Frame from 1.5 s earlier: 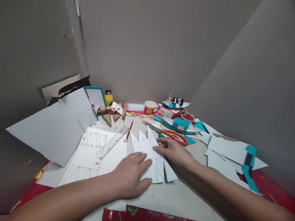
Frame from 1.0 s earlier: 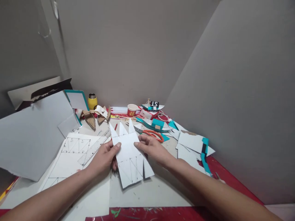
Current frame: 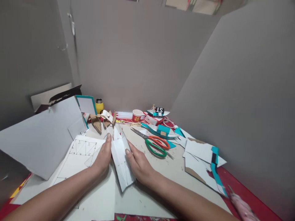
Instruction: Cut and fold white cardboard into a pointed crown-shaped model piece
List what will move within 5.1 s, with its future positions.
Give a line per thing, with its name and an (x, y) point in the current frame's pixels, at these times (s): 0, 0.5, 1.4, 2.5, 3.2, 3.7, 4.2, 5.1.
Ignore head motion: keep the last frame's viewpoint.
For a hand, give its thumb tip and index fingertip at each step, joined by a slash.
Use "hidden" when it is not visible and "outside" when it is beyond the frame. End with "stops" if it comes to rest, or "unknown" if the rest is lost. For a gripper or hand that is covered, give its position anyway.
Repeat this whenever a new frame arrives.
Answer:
white crown-shaped cardboard cutout: (121, 158) (117, 166) (120, 176) (120, 176) (122, 182) (122, 184) (124, 188) (115, 153)
left hand: (110, 134)/(119, 138) (102, 125)/(117, 130) (115, 131)/(117, 131) (107, 125)/(119, 130) (114, 127)/(118, 138) (120, 131)/(118, 140) (120, 134)/(118, 144) (88, 112)/(91, 120)
right hand: (126, 151)/(122, 138) (124, 157)/(119, 140) (122, 158)/(115, 148) (125, 163)/(118, 148) (124, 167)/(115, 153) (122, 167)/(114, 156) (122, 164)/(114, 154) (122, 185)/(130, 144)

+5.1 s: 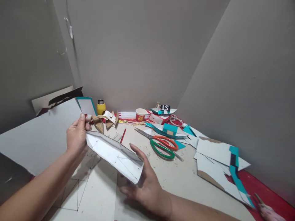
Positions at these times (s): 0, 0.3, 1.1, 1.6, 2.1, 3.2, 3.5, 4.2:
white crown-shaped cardboard cutout: (114, 155) (115, 152) (115, 142) (119, 160) (121, 167) (128, 174) (129, 173) (128, 168)
left hand: (86, 113)/(89, 121) (84, 114)/(89, 122) (89, 117)/(91, 124) (111, 133)/(114, 134) (124, 146)/(128, 137) (127, 152)/(128, 140) (126, 153)/(128, 144) (125, 144)/(128, 142)
right hand: (121, 190)/(131, 145) (128, 173)/(134, 147) (132, 152)/(131, 135) (143, 161)/(132, 141) (133, 150)/(129, 138) (133, 150)/(128, 138) (136, 151)/(133, 153) (134, 146)/(129, 144)

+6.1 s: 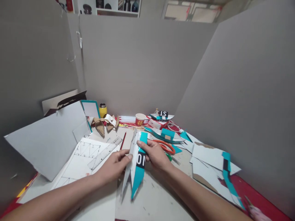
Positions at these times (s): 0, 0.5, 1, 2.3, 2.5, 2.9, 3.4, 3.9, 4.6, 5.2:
white crown-shaped cardboard cutout: (137, 160) (151, 133) hidden (151, 182) (145, 184) (132, 182) (133, 175) (134, 173) stops
teal cardboard boat with canopy: (166, 136) (166, 136) (166, 136) (166, 136) (169, 135) (165, 133) (176, 130) (180, 133) stops
left hand: (134, 153)/(137, 153) (129, 152)/(129, 149) (123, 165)/(123, 159) (158, 180)/(153, 192) (148, 178)/(135, 188) (134, 164)/(130, 169) (129, 163)/(126, 160) (128, 162)/(125, 159) (131, 162)/(127, 159) (131, 163)/(127, 160)
right hand: (137, 140)/(140, 147) (159, 125)/(163, 131) unknown

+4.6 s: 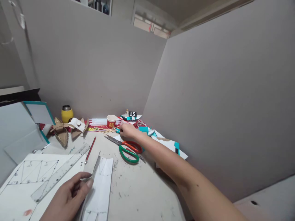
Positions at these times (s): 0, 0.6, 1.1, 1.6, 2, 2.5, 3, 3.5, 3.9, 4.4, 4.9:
white crown-shaped cardboard cutout: (99, 190) (99, 190) (99, 190) (100, 190) (100, 191) (99, 194) (99, 196) (98, 193) (99, 196) (96, 187) (91, 175)
small wooden stick with round base: hidden (140, 128) (141, 132) (140, 131) (139, 128) (137, 133) (137, 132) (138, 132) (137, 133) (136, 135) (134, 137)
left hand: (92, 178)/(92, 173) (92, 180)/(91, 174) (92, 181)/(92, 175) (92, 183)/(92, 175) (92, 182)/(92, 177) (92, 181)/(94, 182) (92, 182)/(93, 181) (92, 182)/(93, 178) (92, 182)/(94, 183) (87, 177)/(89, 174) (82, 175)/(87, 173)
right hand: (121, 133)/(121, 134) (137, 124)/(140, 124) (134, 127)/(137, 127) (134, 125)/(137, 126) (138, 123)/(138, 123) (134, 135)/(132, 129) (136, 133)/(132, 128) (136, 131)/(134, 128) (135, 135)/(134, 130) (124, 133)/(125, 135) (89, 177)/(87, 174)

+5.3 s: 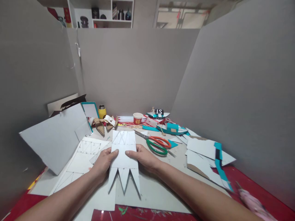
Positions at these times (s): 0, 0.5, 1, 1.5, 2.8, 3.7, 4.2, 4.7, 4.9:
white crown-shaped cardboard cutout: (124, 156) (126, 157) (127, 156) (129, 154) (130, 165) stops
large white cardboard sheet with teal flaps: (61, 135) (61, 135) (61, 135) (61, 135) hidden (103, 133) (104, 130) (103, 131) (100, 129)
left hand: (121, 150)/(124, 149) (123, 153)/(127, 152) (127, 160)/(129, 162) (121, 152)/(121, 149) unknown
right hand: (125, 154)/(121, 151) (126, 152)/(122, 150) (126, 151)/(124, 152) (127, 148)/(126, 145) (132, 139)/(132, 131) (130, 140)/(126, 144) (137, 138)/(136, 148) (131, 149)/(124, 125) (131, 144)/(124, 129)

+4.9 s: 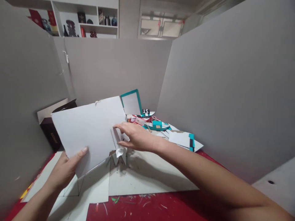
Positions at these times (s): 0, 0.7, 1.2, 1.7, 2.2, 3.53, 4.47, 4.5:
large white cardboard sheet with teal flaps: (92, 132) (96, 134) (89, 133) (89, 134) (83, 126) (100, 118) (85, 104) (78, 103)
scissors with orange and green handles: (144, 139) (144, 139) (144, 139) (139, 138) (148, 134) (173, 123) (160, 116) (159, 117)
left hand: (88, 149)/(87, 141) (87, 147)/(85, 140) (83, 142)/(82, 136) (88, 144)/(86, 138) (78, 140)/(77, 133) (69, 139)/(67, 134) (113, 112)/(112, 114) (111, 111)/(110, 114)
right hand: (120, 143)/(114, 130) (137, 133)/(145, 134) (144, 129)/(142, 126) (143, 141)/(142, 136) (155, 138)/(149, 129) (151, 119)/(154, 118) (141, 112)/(141, 117) (141, 112)/(141, 117)

